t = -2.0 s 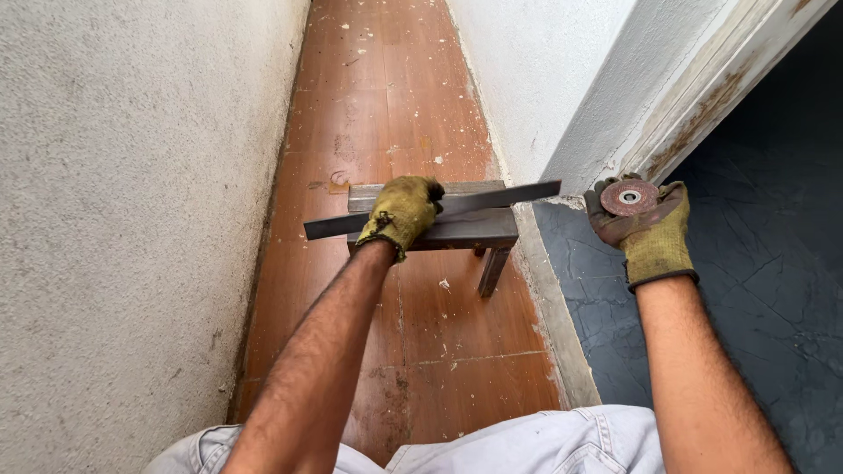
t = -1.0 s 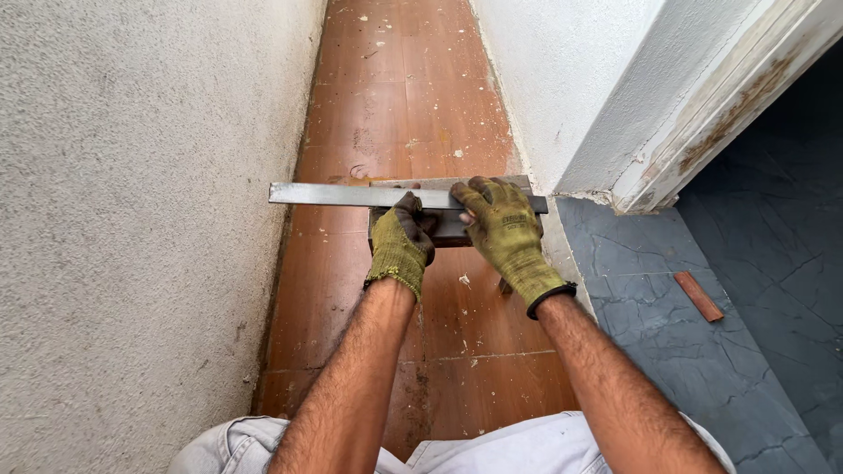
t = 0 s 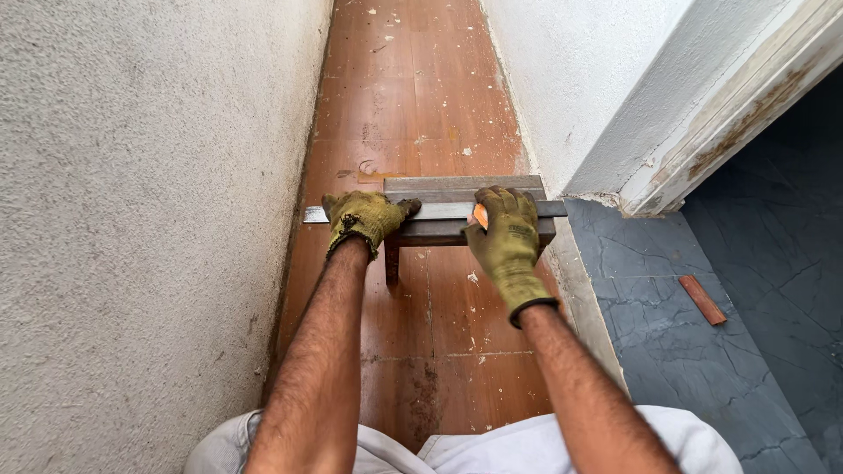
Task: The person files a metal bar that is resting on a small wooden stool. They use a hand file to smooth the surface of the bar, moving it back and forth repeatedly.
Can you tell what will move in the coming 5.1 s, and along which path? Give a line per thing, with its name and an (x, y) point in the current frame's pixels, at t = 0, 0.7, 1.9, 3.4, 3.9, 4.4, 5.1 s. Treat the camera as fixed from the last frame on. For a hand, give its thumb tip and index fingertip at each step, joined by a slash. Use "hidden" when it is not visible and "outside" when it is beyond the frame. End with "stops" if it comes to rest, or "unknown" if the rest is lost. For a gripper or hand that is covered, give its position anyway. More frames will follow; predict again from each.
small round abrasive disc: (482, 216) (410, 231) (426, 223) (520, 209) (529, 203) (508, 203) (490, 200)
left hand: (415, 207)/(383, 218) (400, 192)/(378, 222) (390, 183)/(377, 222) (384, 179)/(376, 214) (383, 179)/(373, 218) (386, 174)/(379, 212) (381, 172)/(376, 209)
right hand: (471, 225)/(479, 196) (404, 237)/(411, 206) (416, 238)/(424, 210) (504, 210)/(510, 193) (505, 205)/(514, 190) (491, 199)/(493, 187) (473, 202)/(478, 187)

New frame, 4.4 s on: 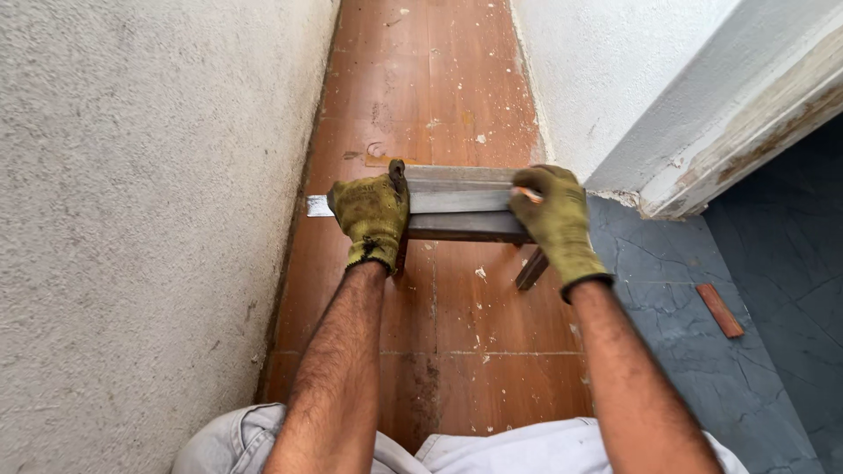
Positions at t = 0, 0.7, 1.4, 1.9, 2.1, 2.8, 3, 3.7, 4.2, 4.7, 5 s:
flat metal bar: (447, 201) (446, 199) (442, 195) (447, 200) (445, 198) (443, 197) (438, 197) (432, 204) stops
small round abrasive disc: (528, 195) (509, 191) (433, 221) (449, 228) (446, 229) (559, 198) (478, 206) (412, 223) (460, 217) (466, 215) (512, 216)
left hand: (400, 159)/(390, 198) (394, 156)/(387, 195) (400, 165)/(384, 205) (403, 166)/(385, 201) (404, 164)/(387, 199) (400, 162)/(375, 176) (401, 164)/(375, 162) (411, 164)/(383, 197) (401, 170)/(387, 193) stops
right hand: (510, 191)/(513, 177) (490, 192)/(497, 177) (422, 226)/(426, 203) (434, 233)/(442, 209) (439, 236)/(440, 210) (540, 201)/(548, 184) (471, 215)/(480, 190) (410, 219)/(416, 186) (450, 221)/(456, 199) (458, 217)/(466, 197) (500, 219)/(504, 198)

